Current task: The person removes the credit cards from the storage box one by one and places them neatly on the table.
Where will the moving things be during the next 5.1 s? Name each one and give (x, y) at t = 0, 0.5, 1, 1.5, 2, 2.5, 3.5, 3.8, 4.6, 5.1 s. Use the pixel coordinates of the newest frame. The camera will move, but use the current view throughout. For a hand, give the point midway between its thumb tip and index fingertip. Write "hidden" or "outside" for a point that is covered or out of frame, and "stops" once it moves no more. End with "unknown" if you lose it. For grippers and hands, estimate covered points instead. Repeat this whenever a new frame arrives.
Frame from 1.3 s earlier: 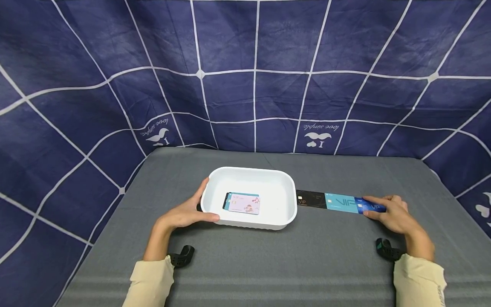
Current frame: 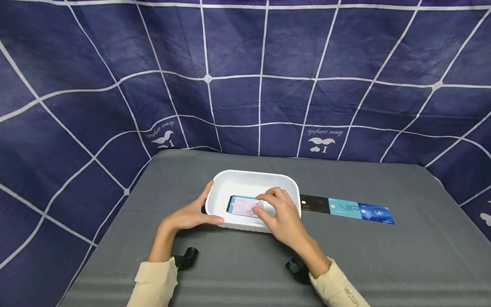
pink patterned card: (247, 207) (247, 207) (244, 204) (244, 206) (244, 204) (244, 200) (252, 200) (258, 204) (307, 202) (321, 209)
right hand: (250, 206) (237, 200) (238, 204) (240, 210) (240, 207) (240, 202) (248, 202) (254, 206) (303, 206) (317, 212)

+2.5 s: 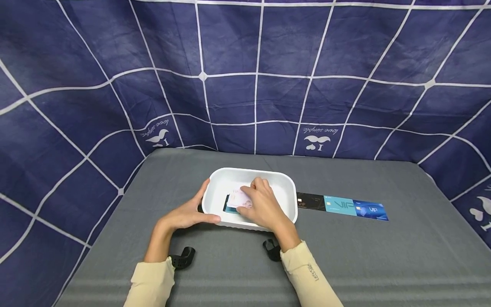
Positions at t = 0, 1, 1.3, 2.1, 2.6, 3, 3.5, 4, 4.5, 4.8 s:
pink patterned card: (241, 199) (249, 199) (255, 203) (303, 200) (317, 207) (313, 214) (311, 218) stops
right hand: (236, 201) (244, 201) (251, 204) (299, 204) (314, 210) (310, 218) (307, 223) (308, 222) (313, 223) (313, 222)

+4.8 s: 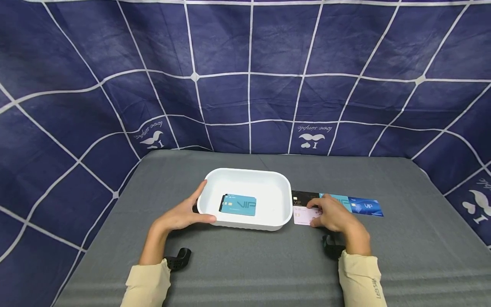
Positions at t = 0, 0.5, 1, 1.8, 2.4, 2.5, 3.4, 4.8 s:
right hand: (308, 220) (308, 220) (306, 213) (305, 212) (268, 194) (257, 195) (225, 201) (226, 204)

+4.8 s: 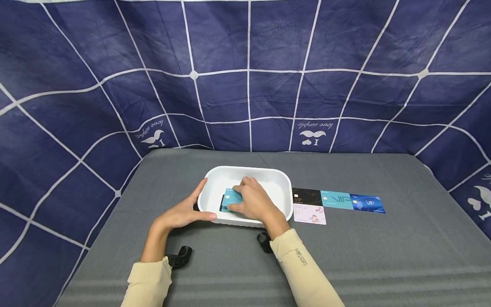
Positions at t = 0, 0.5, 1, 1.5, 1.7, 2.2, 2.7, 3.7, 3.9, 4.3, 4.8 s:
teal VIP card: (234, 198) (233, 196) (235, 195) (239, 196) (241, 199) (247, 202) (257, 201) (334, 206) (336, 208) (339, 217) (339, 216)
right hand: (226, 202) (226, 197) (227, 196) (231, 198) (233, 201) (238, 204) (249, 204) (327, 207) (328, 211) (331, 220) (331, 219)

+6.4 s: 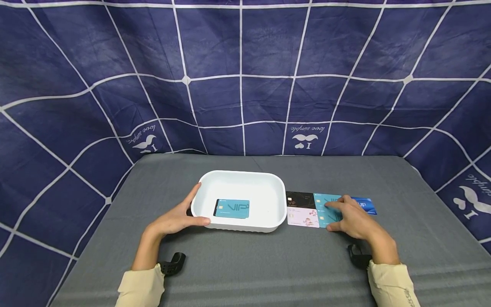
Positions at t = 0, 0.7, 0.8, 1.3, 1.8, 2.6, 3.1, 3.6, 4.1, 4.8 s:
teal VIP card: (232, 208) (232, 208) (232, 208) (232, 208) (232, 208) (232, 208) (227, 207) (228, 206) (227, 201) (230, 198)
right hand: (324, 220) (322, 217) (319, 214) (280, 207) (242, 215) (220, 207) (224, 211) (226, 213) (225, 208) (227, 200)

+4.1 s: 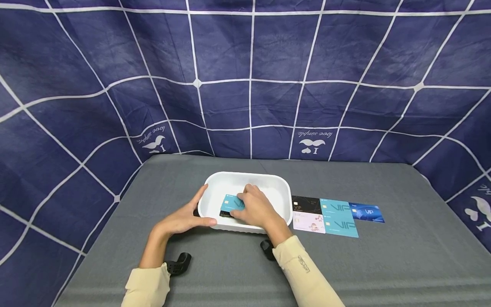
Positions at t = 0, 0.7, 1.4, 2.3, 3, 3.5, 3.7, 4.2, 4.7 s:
teal VIP card: (234, 203) (237, 200) (248, 190) (256, 202) (298, 215) (333, 215) (335, 218) (348, 219) (359, 224)
right hand: (231, 210) (234, 202) (242, 194) (251, 206) (293, 217) (326, 217) (330, 220) (344, 221) (357, 227)

